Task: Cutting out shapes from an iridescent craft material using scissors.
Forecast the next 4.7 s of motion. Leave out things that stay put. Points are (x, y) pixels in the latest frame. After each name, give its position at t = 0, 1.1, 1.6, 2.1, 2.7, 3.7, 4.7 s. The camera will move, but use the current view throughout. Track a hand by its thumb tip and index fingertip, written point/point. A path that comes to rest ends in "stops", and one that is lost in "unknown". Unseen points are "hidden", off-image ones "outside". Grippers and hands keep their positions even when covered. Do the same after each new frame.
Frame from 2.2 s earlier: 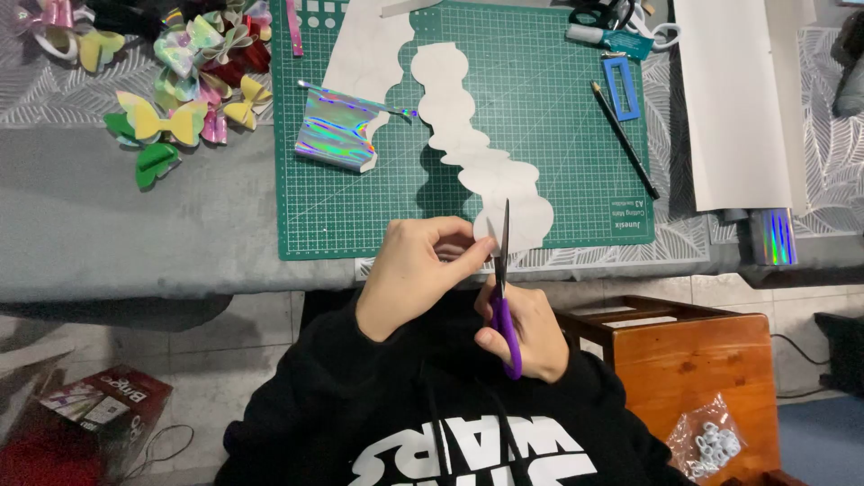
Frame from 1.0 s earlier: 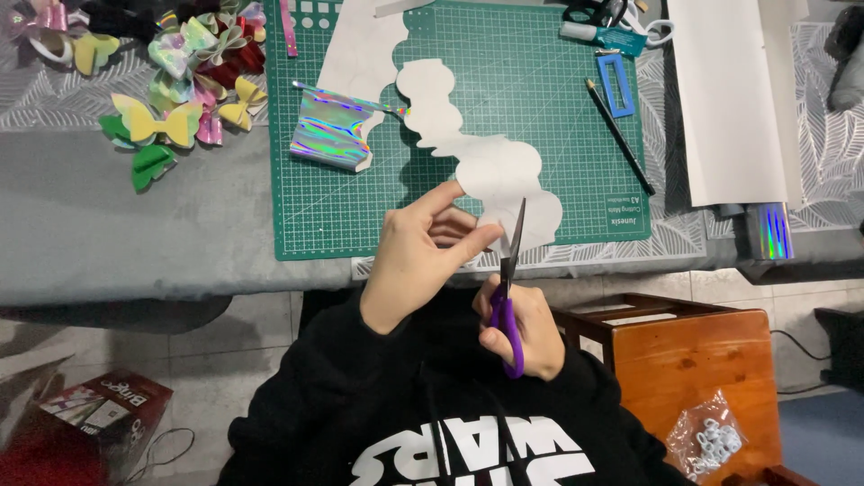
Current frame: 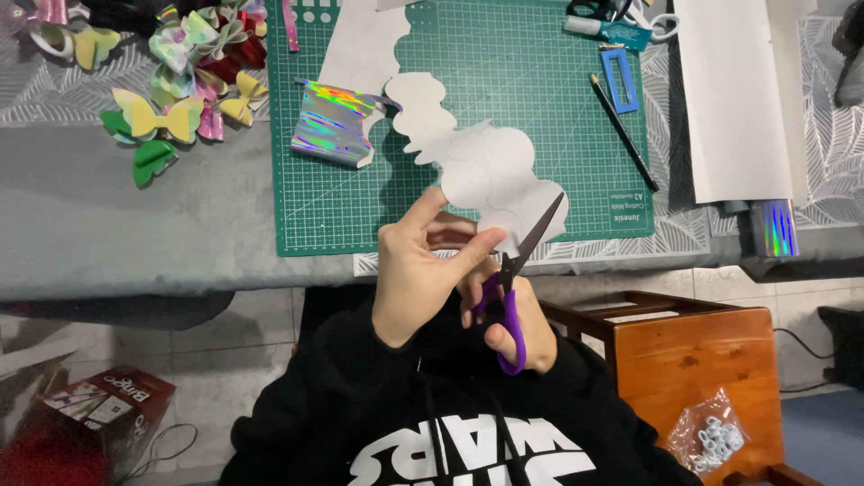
left hand: (499, 234)/(481, 190) (498, 238)/(480, 191) (496, 240)/(474, 189) (493, 238)/(478, 191) (491, 239)/(474, 188) (484, 245)/(473, 184) (487, 255)/(477, 180)
right hand: (491, 339)/(477, 303) (484, 336)/(478, 305) (481, 325)/(471, 298) (482, 325)/(478, 307) (481, 331)/(484, 314) (488, 337)/(493, 322) (496, 341)/(502, 323)

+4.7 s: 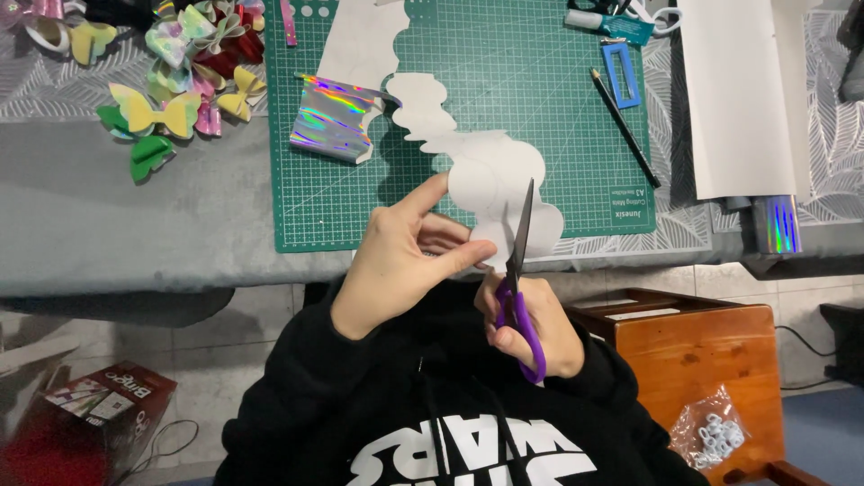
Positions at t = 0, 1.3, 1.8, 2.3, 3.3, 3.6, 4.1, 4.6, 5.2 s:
white-backed craft sheet with traced rounded shapes: (487, 163) (501, 176) (502, 179) (512, 180) (521, 186) (523, 186) (529, 190) stops
left hand: (489, 251)/(479, 176) (486, 252)/(471, 163) (484, 257)/(474, 164) (490, 251)/(488, 158) (490, 256)/(502, 162) (490, 258)/(506, 163) (493, 252)/(513, 165) (491, 256)/(516, 168) (492, 261)/(518, 174)
right hand: (498, 338)/(503, 321) (497, 344)/(506, 322) (500, 351)/(518, 328) (502, 350)/(519, 329) (511, 351)/(528, 329) (516, 357)/(541, 332) (532, 356)/(530, 322) (535, 355)/(553, 325) (538, 359)/(566, 323)

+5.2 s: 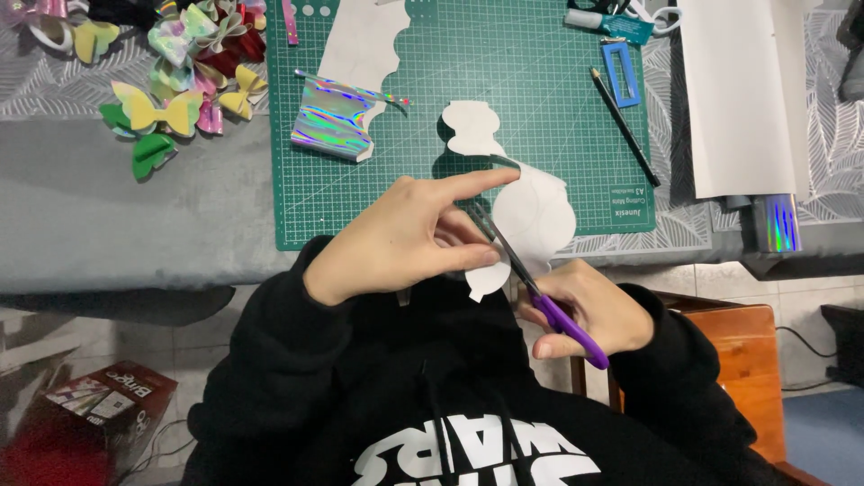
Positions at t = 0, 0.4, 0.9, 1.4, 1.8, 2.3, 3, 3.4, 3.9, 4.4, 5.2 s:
purple-handled scissors: (525, 279) (525, 278) (523, 276) (523, 275) (529, 278) (522, 280) (509, 285) (506, 286) (501, 286) (500, 286) (503, 295)
white-backed craft sheet with traced rounded shapes: (531, 193) (529, 194) (528, 193) (523, 197) (530, 193) (526, 185) (515, 195) (516, 200) (521, 192) (494, 189) (502, 205)
left hand: (490, 258)/(517, 172) (487, 261)/(516, 175) (487, 258)/(515, 174) (483, 247)/(507, 183) (486, 246)/(509, 176) (500, 253)/(498, 168) (493, 234)/(491, 236) (495, 237)/(479, 236) (489, 242)/(501, 189) (483, 238)/(479, 238) (489, 246)/(481, 245)
right hand: (537, 357)/(565, 322) (534, 358)/(566, 322) (535, 354)/(568, 320) (533, 347)/(568, 316) (554, 352)/(559, 320) (520, 343)/(529, 327) (487, 339)/(505, 323) (492, 339)/(499, 335) (486, 335)/(499, 333) (485, 334)/(495, 330) (495, 347)/(500, 341)

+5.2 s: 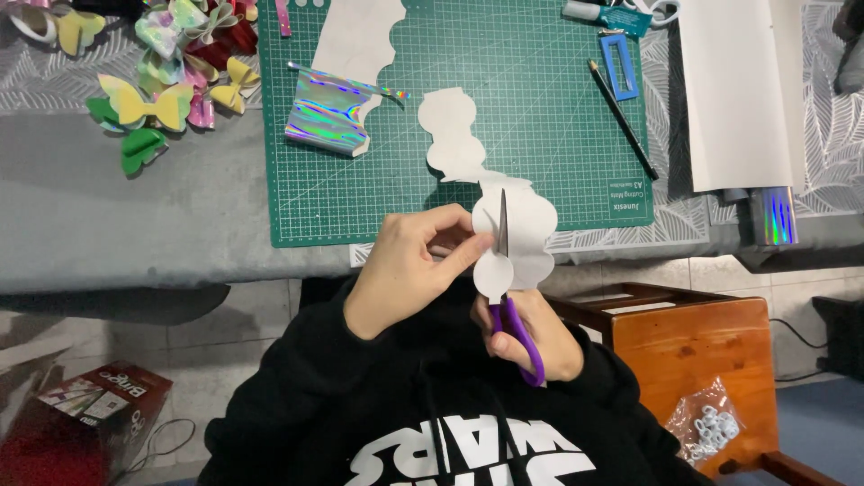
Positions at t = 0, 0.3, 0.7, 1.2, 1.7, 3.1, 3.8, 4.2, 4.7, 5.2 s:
purple-handled scissors: (502, 289) (499, 288) (500, 290) (507, 292) (514, 304) (514, 308) (513, 302) (514, 302) (509, 302) (512, 289)
white-backed craft sheet with traced rounded shapes: (502, 198) (504, 195) (487, 188) (492, 189) (505, 197) (505, 199) (509, 195) (508, 195) (505, 196) (498, 178)
left hand: (489, 240)/(481, 239) (485, 236)/(474, 234) (473, 228)/(464, 236) (484, 246)/(474, 253) (495, 259)/(479, 265) (496, 260)/(480, 267) (498, 260)/(484, 266) (497, 261)/(483, 267) (492, 235)/(476, 216) (488, 231)/(471, 168)
right hand: (494, 342)/(500, 335) (493, 342)/(498, 332) (494, 344)/(499, 335) (496, 348)/(508, 335) (516, 368)/(498, 339) (492, 369)/(509, 348) (488, 359)/(500, 336) (486, 359)/(502, 339) (485, 356)/(498, 335) (488, 341)/(497, 321)

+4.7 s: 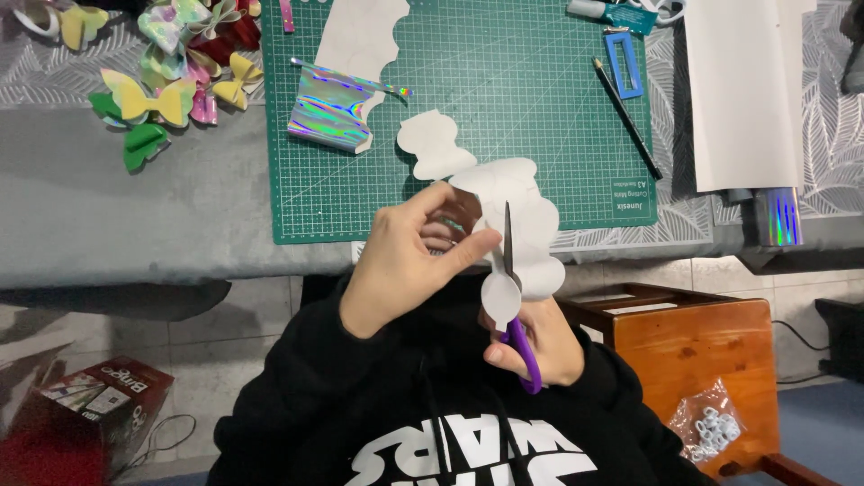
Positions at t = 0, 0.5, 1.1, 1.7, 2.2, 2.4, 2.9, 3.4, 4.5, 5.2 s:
purple-handled scissors: (510, 301) (514, 288) (514, 282) (515, 283) (515, 281) (514, 280) (517, 285) (520, 287) (513, 293) (520, 284)
white-backed craft sheet with traced rounded shapes: (508, 194) (501, 177) (493, 179) (494, 180) (494, 178) (494, 175) (500, 180) (504, 184) (488, 173) (504, 185)
left hand: (494, 235)/(478, 215) (489, 231)/(473, 167) (497, 237)/(475, 185) (499, 240)/(480, 186) (497, 233)/(476, 181) (500, 237)/(475, 179) (500, 246)/(480, 172) (498, 249)/(483, 177) (485, 225)/(455, 161) (500, 247)/(480, 172)
right hand: (487, 355)/(500, 334) (489, 340)/(498, 320) (493, 336)/(483, 312) (500, 338)/(487, 313) (494, 339)/(495, 320) (493, 339)/(492, 316) (502, 344)/(497, 317) (503, 348)/(504, 328) (511, 359)/(496, 337) (512, 338)/(495, 325)

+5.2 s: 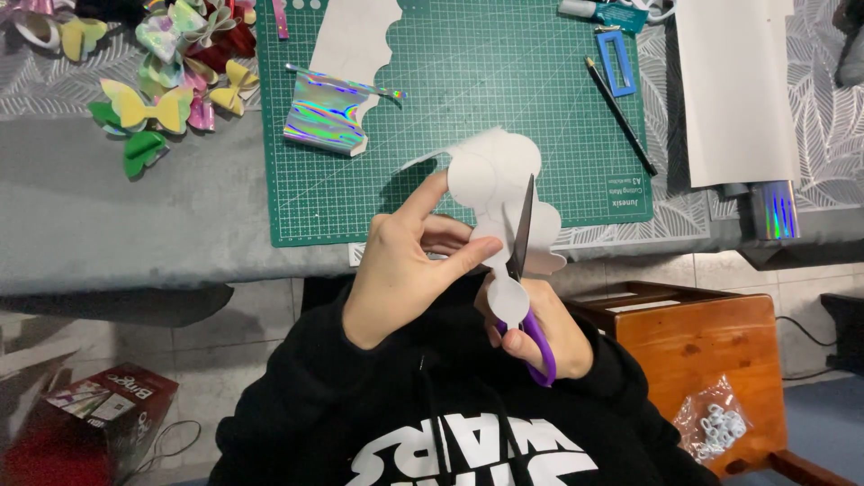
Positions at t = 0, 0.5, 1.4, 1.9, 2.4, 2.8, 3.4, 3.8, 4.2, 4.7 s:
white-backed craft sheet with traced rounded shapes: (498, 185) (501, 188) (511, 196) (514, 199) (517, 199) (522, 202) (527, 207) stops
left hand: (495, 247)/(475, 172) (495, 251)/(479, 170) (497, 256)/(492, 176) (493, 261)/(492, 174) (492, 256)/(492, 178) (494, 261)/(490, 175) (495, 268)/(500, 176) (498, 269)/(509, 177) stops
right hand: (509, 337)/(494, 325) (509, 347)/(507, 326) (517, 349)/(503, 326) (519, 360)/(529, 335) (523, 360)/(537, 329) (528, 355)/(539, 325) (536, 360)/(560, 326) (541, 359)/(553, 322) (541, 361)/(562, 322) (535, 361)/(567, 324)

